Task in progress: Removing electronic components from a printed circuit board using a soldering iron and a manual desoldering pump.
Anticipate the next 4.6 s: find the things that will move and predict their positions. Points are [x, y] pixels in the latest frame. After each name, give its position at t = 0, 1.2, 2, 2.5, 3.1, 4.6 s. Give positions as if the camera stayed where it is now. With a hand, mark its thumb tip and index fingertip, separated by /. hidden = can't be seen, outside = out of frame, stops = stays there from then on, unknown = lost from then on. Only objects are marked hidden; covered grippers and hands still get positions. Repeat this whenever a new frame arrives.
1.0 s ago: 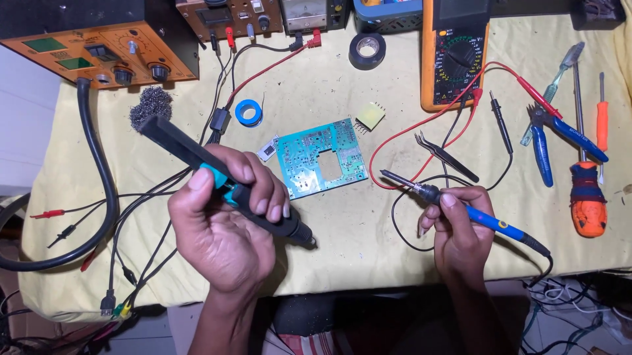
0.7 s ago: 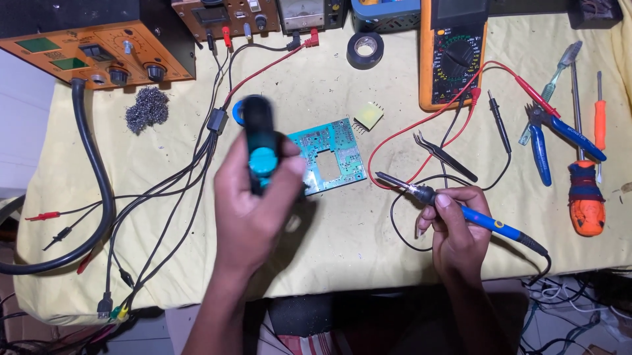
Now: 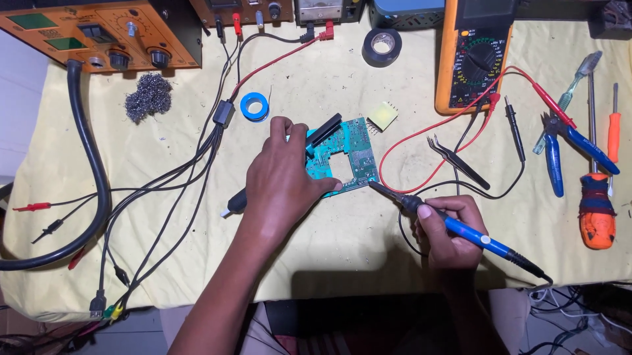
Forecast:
blue soldering iron: [456, 228] [456, 227] [442, 237] [445, 220] [458, 224] [451, 219]
left hand: [334, 189]/[302, 135] [335, 192]/[309, 136] [336, 187]/[312, 139] [338, 189]/[312, 144] [338, 187]/[308, 140] [339, 189]/[313, 143]
right hand: [423, 204]/[428, 202] [422, 202]/[426, 203] [410, 215]/[420, 214] [403, 200]/[411, 206] [428, 203]/[433, 206] [414, 197]/[422, 198]

